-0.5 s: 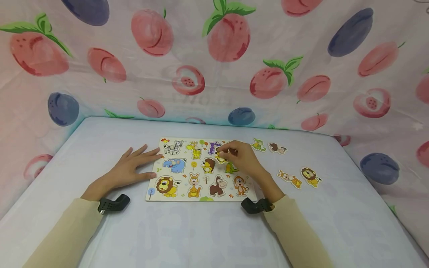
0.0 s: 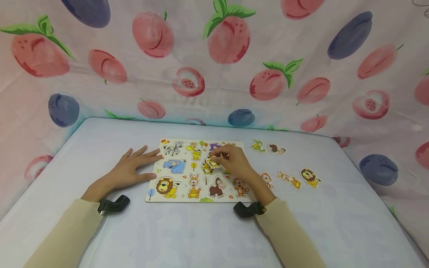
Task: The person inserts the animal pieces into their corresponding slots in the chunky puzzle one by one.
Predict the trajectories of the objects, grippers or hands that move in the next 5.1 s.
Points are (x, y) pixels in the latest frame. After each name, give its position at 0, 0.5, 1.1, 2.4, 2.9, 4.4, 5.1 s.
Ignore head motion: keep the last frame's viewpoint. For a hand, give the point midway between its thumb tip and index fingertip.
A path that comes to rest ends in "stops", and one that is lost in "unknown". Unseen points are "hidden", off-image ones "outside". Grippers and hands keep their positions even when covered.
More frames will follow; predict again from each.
right hand: (212, 157) (208, 161) (206, 163) (207, 164) (207, 164) (236, 143) (257, 137)

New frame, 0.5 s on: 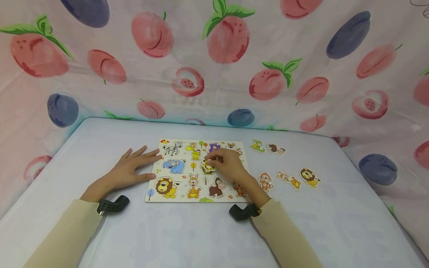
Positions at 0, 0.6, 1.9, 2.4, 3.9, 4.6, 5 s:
right hand: (207, 161) (206, 163) (206, 164) (206, 164) (236, 143) (257, 137) (260, 142)

